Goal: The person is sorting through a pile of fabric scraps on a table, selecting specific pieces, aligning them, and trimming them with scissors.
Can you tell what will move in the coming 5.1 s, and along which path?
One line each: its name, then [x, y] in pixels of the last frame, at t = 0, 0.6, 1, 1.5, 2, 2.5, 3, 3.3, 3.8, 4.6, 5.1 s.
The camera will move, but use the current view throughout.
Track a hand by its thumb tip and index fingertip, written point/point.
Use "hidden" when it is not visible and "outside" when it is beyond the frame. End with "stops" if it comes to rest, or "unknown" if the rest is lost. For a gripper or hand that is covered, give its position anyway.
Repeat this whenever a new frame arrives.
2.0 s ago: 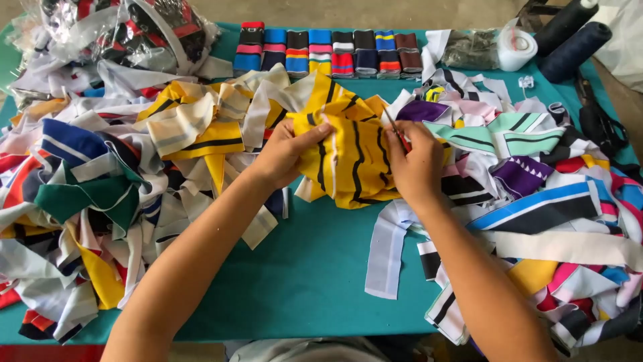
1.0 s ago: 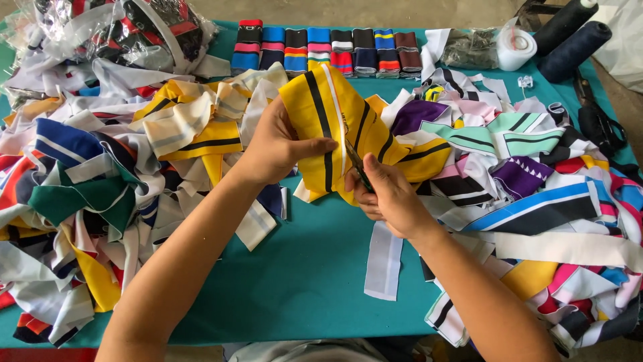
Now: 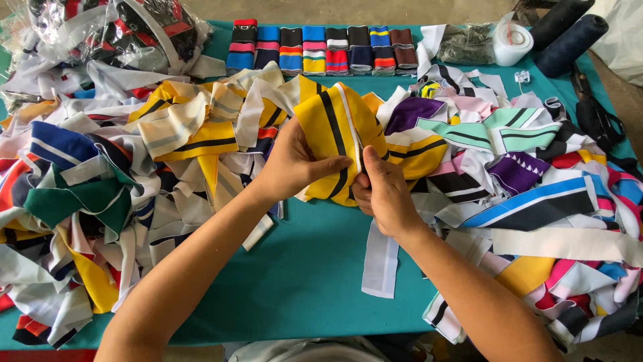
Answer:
yellow fabric with black stripes: [344, 141] [344, 140] [346, 142] [348, 143] [350, 145] [349, 147] [351, 149] stops
red-handled thread snips: [363, 166] [362, 165] [366, 168] [368, 168] [370, 168] [370, 165] [372, 163] [373, 161] [375, 162] stops
left hand: [349, 166]/[341, 119] [349, 164]/[341, 119] [353, 172]/[346, 125] [354, 177]/[350, 130] [355, 182]/[353, 133] [357, 186]/[357, 137] [356, 191]/[358, 147] [356, 195]/[360, 149] [356, 196]/[361, 154] [353, 201]/[362, 155] [350, 203]/[360, 158]
right hand: [371, 146]/[366, 183] [371, 148]/[368, 186] [374, 146]/[368, 184] [376, 146]/[370, 185] [377, 144]/[371, 185] [376, 144]/[370, 183] [376, 142]/[370, 183] [381, 140]/[371, 183] [384, 141]/[372, 184] stops

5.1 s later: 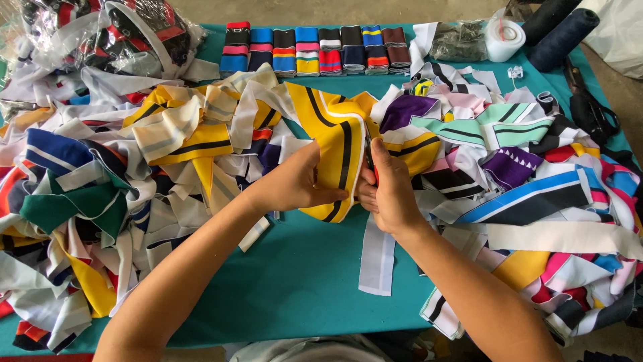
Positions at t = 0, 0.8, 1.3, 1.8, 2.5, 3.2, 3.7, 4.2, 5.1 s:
yellow fabric with black stripes: [344, 153] [331, 146] [339, 146] [326, 148] [326, 144] [340, 159] [332, 156] [329, 158] [330, 145]
red-handled thread snips: [371, 161] [392, 137] [410, 125] [369, 143] [377, 133] [397, 136] [368, 152] [361, 142] [345, 170]
left hand: [344, 202]/[353, 157] [326, 165]/[328, 129] [286, 112]/[288, 118] [299, 117]/[296, 142] [294, 112]/[304, 111] [319, 140]/[323, 138] [312, 127]/[321, 132] [323, 134]/[322, 124] [334, 154]/[326, 127]
right hand: [378, 137]/[369, 181] [368, 127]/[386, 141] [399, 116]/[404, 112] [365, 151]/[365, 126] [378, 142]/[379, 129] [384, 143]/[389, 118] [347, 157]/[351, 147] [366, 147]/[357, 136] [356, 155]/[341, 188]

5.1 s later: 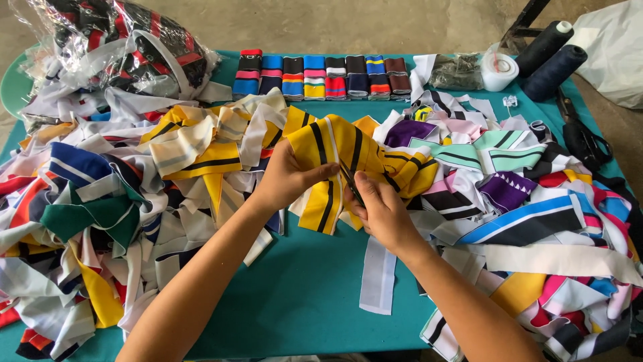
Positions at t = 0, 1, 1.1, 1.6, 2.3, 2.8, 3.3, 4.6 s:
yellow fabric with black stripes: [340, 161] [344, 168] [344, 168] [347, 168] [346, 169] [346, 168] [346, 168] [349, 174]
red-handled thread snips: [353, 185] [362, 187] [362, 186] [367, 189] [366, 189] [367, 189] [366, 188] [371, 184]
left hand: [343, 170]/[336, 144] [359, 180]/[345, 154] [359, 181]/[347, 155] [366, 188]/[354, 158] [366, 189]/[355, 158] [366, 189]/[354, 158] [363, 188]/[351, 156] [364, 202]/[359, 165]
right hand: [364, 171]/[348, 203] [367, 166]/[360, 201] [368, 168]/[362, 201] [371, 166]/[363, 202] [372, 165]/[363, 199] [371, 164]/[362, 197] [371, 165]/[363, 197] [380, 168]/[364, 195]

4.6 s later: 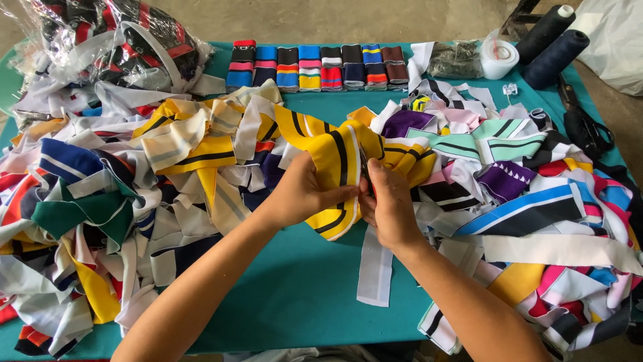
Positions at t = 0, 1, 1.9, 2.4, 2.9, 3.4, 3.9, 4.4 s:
yellow fabric with black stripes: [344, 167] [344, 170] [337, 163] [332, 169] [339, 167] [336, 164] [330, 170] [333, 150]
red-handled thread snips: [367, 176] [370, 177] [367, 166] [386, 153] [429, 138] [400, 146] [380, 161] [434, 131]
left hand: [359, 194]/[354, 158] [358, 203]/[360, 164] [348, 187]/[346, 151] [282, 117]/[299, 131] [294, 121]/[317, 136] [302, 132]/[309, 137] [308, 134]/[307, 143] [282, 120]/[289, 128]
right hand: [375, 160]/[360, 188] [378, 160]/[362, 190] [376, 156]/[361, 185] [370, 156]/[372, 146] [414, 143]/[416, 123] [389, 140]/[392, 133] [374, 169]/[375, 156] [421, 124]/[429, 108]

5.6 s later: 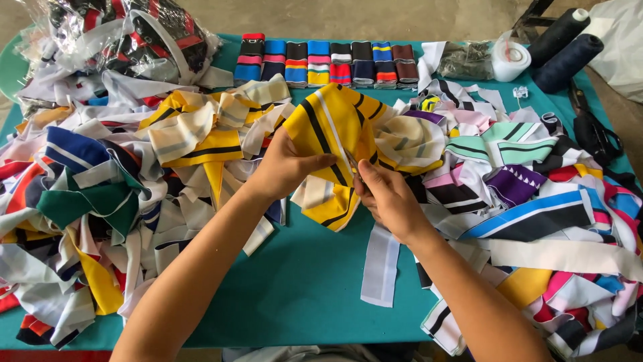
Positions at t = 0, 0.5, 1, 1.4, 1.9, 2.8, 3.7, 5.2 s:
left hand: [341, 163]/[335, 127] [348, 173]/[345, 136] [351, 165]/[350, 137] [355, 163]/[352, 133] [350, 163]/[347, 133] [353, 171]/[355, 142] [360, 168]/[355, 141] [357, 178]/[355, 142]
right hand: [365, 160]/[358, 193] [368, 160]/[360, 191] [374, 159]/[351, 189] [369, 159]/[361, 195] [366, 159]/[366, 195] [370, 159]/[366, 196] [371, 160]/[366, 196] [373, 156]/[371, 193]

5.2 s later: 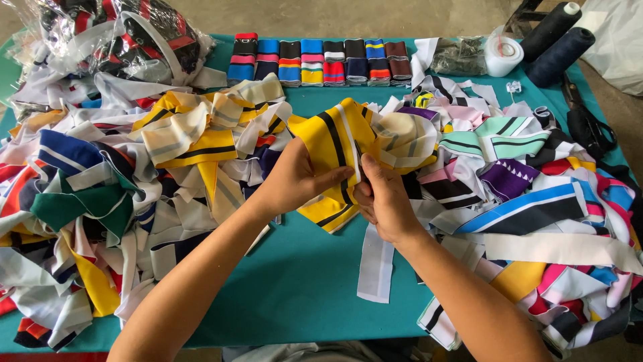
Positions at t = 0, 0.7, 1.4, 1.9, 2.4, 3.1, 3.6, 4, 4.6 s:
yellow fabric with black stripes: [340, 151] [340, 151] [343, 156] [343, 158] [344, 159] [344, 161] [344, 162] [344, 164] [339, 163]
left hand: [352, 178]/[349, 142] [352, 179]/[350, 140] [352, 185]/[355, 149] [353, 193]/[358, 158] [353, 198]/[359, 163] [351, 204]/[359, 168] [352, 206]/[359, 168] [349, 210]/[354, 172] [347, 200]/[345, 166]

